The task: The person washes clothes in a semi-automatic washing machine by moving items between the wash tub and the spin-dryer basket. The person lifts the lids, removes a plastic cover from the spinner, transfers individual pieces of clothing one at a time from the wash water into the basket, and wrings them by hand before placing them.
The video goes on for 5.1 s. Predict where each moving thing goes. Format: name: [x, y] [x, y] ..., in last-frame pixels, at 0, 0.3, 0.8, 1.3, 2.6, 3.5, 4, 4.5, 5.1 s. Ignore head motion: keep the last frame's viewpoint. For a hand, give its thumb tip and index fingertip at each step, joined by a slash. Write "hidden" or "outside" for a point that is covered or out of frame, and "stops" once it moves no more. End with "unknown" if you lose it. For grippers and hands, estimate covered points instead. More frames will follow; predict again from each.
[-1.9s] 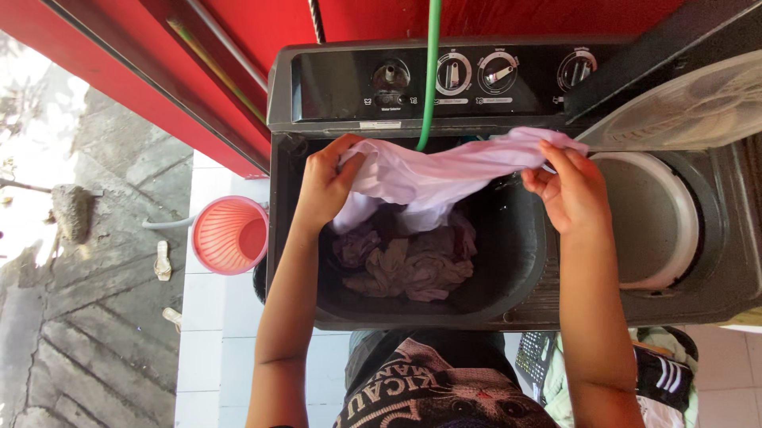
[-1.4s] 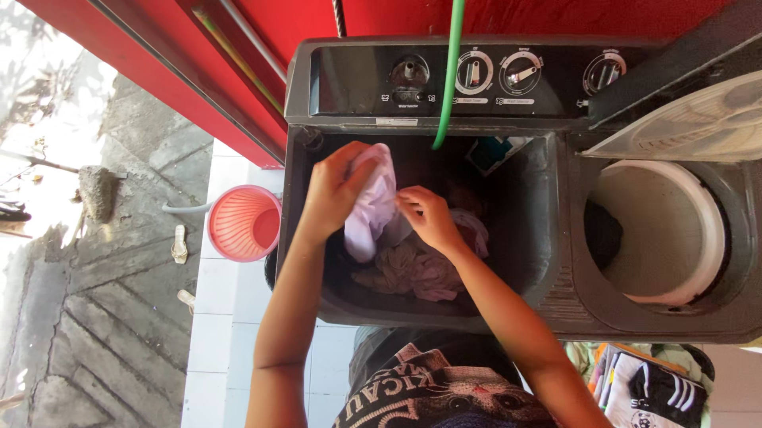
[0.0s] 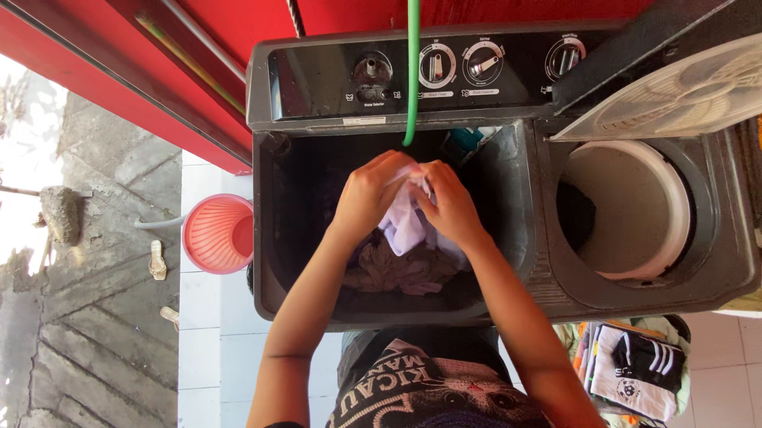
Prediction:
small pale lilac garment: [405, 214] [388, 191] [378, 181] [403, 207] [417, 216] [387, 206] [400, 189] [368, 202] [378, 215]
left hand: [409, 182]/[414, 170] [359, 143]/[361, 132] [288, 146]/[294, 155] [383, 186]/[400, 186] [427, 233]/[425, 218] [409, 178]/[415, 183] [437, 249]/[438, 240] [396, 182]/[406, 185] [379, 174]/[386, 195]
right hand: [414, 194]/[419, 177] [445, 197]/[454, 177] [480, 177]/[473, 163] [407, 223]/[419, 150] [419, 161]/[416, 182] [388, 223]/[392, 213] [388, 184]/[390, 150] [402, 250]/[414, 177] [388, 234]/[386, 223]

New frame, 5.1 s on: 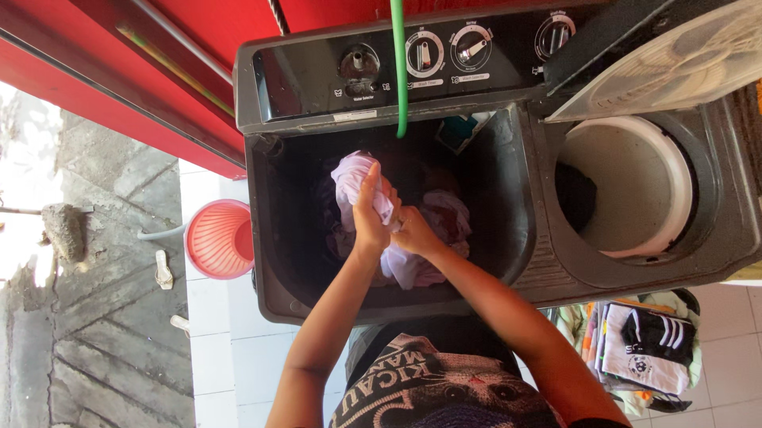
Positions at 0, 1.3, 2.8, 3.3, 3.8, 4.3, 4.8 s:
small pale lilac garment: [375, 212] [514, 148] [578, 213] stops
large pale lilac shirt: hidden hidden [431, 210] [440, 205] [438, 211] [445, 229] [476, 214]
left hand: [370, 172]/[380, 193] [679, 197]/[680, 190] [377, 183]/[367, 173] [402, 235]/[394, 213] [385, 219]/[375, 192] [415, 252]/[426, 197] [434, 251]/[416, 183]
right hand: [386, 230]/[382, 220] [587, 214]/[694, 170] [412, 183]/[407, 175] [414, 217]/[414, 211] [425, 225]/[425, 217] [464, 242]/[468, 227] [504, 218]/[510, 199]

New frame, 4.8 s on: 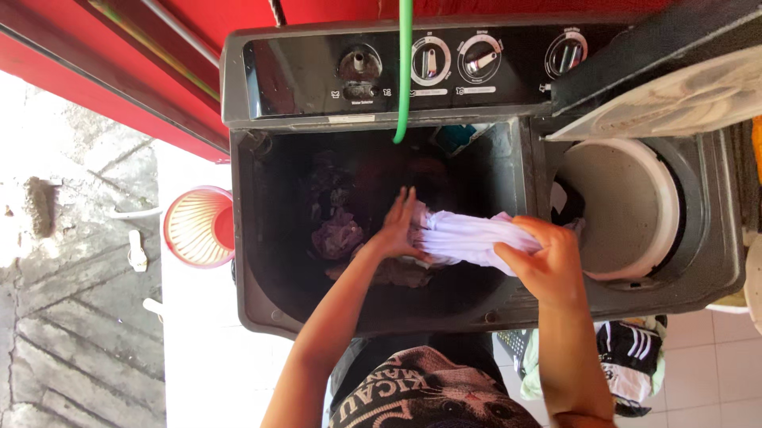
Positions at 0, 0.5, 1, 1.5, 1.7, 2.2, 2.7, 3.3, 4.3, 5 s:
large pale lilac shirt: [470, 238] [437, 215] [407, 213] [393, 234] [371, 253] [399, 242] [406, 209] [464, 206] [447, 211] [413, 215]
left hand: [424, 260]/[411, 191] [396, 223]/[390, 226] [392, 201]/[380, 208] [388, 206]/[385, 208] [374, 212]/[368, 218] [371, 184]/[364, 194] [403, 168]/[408, 164] [425, 259]/[396, 200] [390, 223]/[378, 186] [418, 202]/[410, 181]
right hand: [498, 244]/[505, 226] [475, 204]/[493, 188] [405, 243]/[411, 220] [405, 250]/[422, 176] [406, 247]/[410, 194] [457, 200]/[456, 192] [415, 210]/[432, 178] [500, 192]/[497, 180] [497, 208]/[504, 203] [416, 209]/[439, 163]

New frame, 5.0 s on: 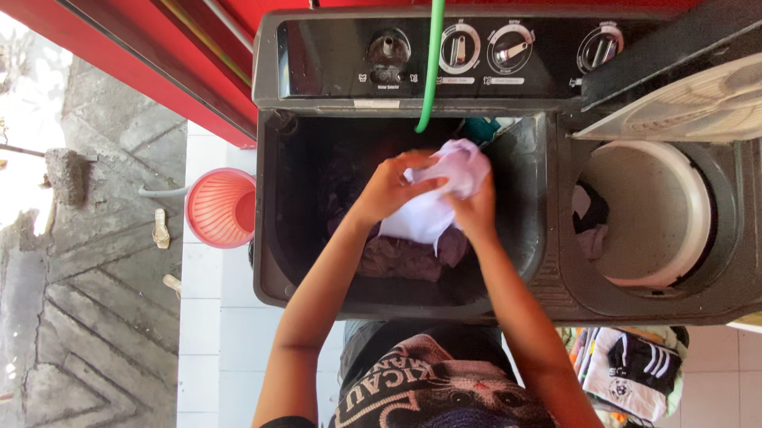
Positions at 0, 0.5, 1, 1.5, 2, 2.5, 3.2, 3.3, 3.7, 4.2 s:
large pale lilac shirt: [435, 196] [552, 215] [631, 160] [607, 150] [387, 212] [359, 200] outside outside [606, 201] [656, 187]
left hand: [440, 184]/[434, 164] [466, 260]/[469, 187] [470, 210]/[479, 178] [467, 246]/[472, 205] [363, 223]/[335, 190] [318, 152]/[331, 153] [697, 246]/outside [731, 243]/outside [586, 204]/[604, 158] [593, 177]/[626, 144]
right hand: [438, 193]/[464, 148] [574, 202]/[615, 178] [756, 166]/outside [687, 120]/[719, 75] [454, 213]/[471, 190] [361, 210]/[371, 166] outside [744, 213]/outside [637, 224]/[639, 210] [711, 222]/[747, 185]

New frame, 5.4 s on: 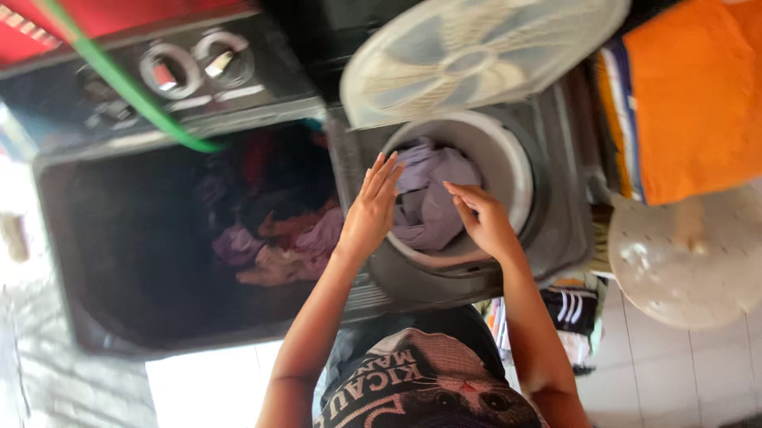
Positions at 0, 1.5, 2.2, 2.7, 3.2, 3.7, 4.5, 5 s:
navy blue garment: hidden [325, 211] [316, 228] [337, 186] [292, 236] [271, 230] [251, 206] [285, 190]
left hand: [393, 196]/[398, 167] [273, 251]/[257, 220] [275, 285]/[227, 193] [307, 255]/[240, 171] [267, 259]/[259, 206] [242, 317]/[213, 198] [241, 232]/[229, 206] [278, 229]/[243, 196]
right hand: [455, 200]/[447, 184] [307, 224]/[307, 197] [249, 248]/[245, 201] [262, 224]/[267, 191] [282, 288]/[265, 187] [222, 271]/[196, 205] [187, 256]/[186, 166] [263, 229]/[266, 201]

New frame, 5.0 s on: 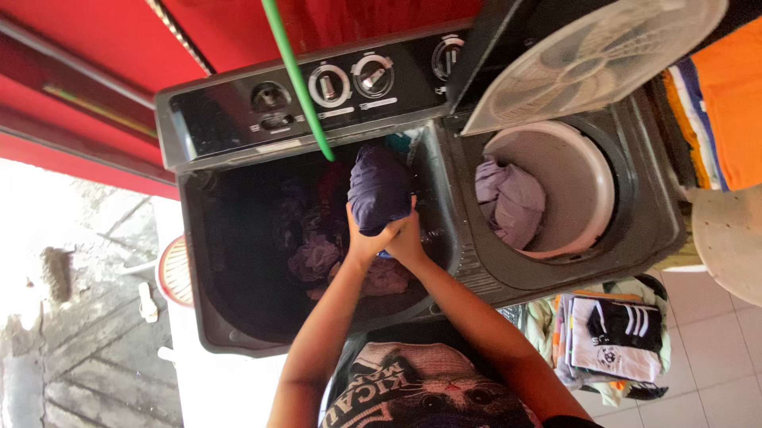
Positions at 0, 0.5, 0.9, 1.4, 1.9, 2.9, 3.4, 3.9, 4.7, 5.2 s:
navy blue garment: [380, 194] [408, 167] [543, 147] [513, 191] stops
pink cloth: hidden hidden hidden hidden [379, 258] [390, 226] [418, 238] [336, 248] [330, 244] [330, 217]
left hand: [401, 214]/[369, 190] [445, 197]/[432, 160] [557, 171]/[507, 122] [411, 204]/[406, 189] [328, 237]/[311, 222] [373, 258]/[352, 213] [409, 249]/[396, 216] [372, 258]/[363, 223] [388, 261]/[377, 227] [366, 220]/[361, 213]
right hand: [374, 221]/[378, 197] [408, 209]/[422, 179] [523, 194]/[591, 162] [493, 198]/[490, 180] [359, 223]/[359, 215] [409, 222]/[399, 213] [459, 228]/[440, 218] [359, 284]/[352, 206] [309, 243]/[300, 213] [322, 225]/[315, 197]

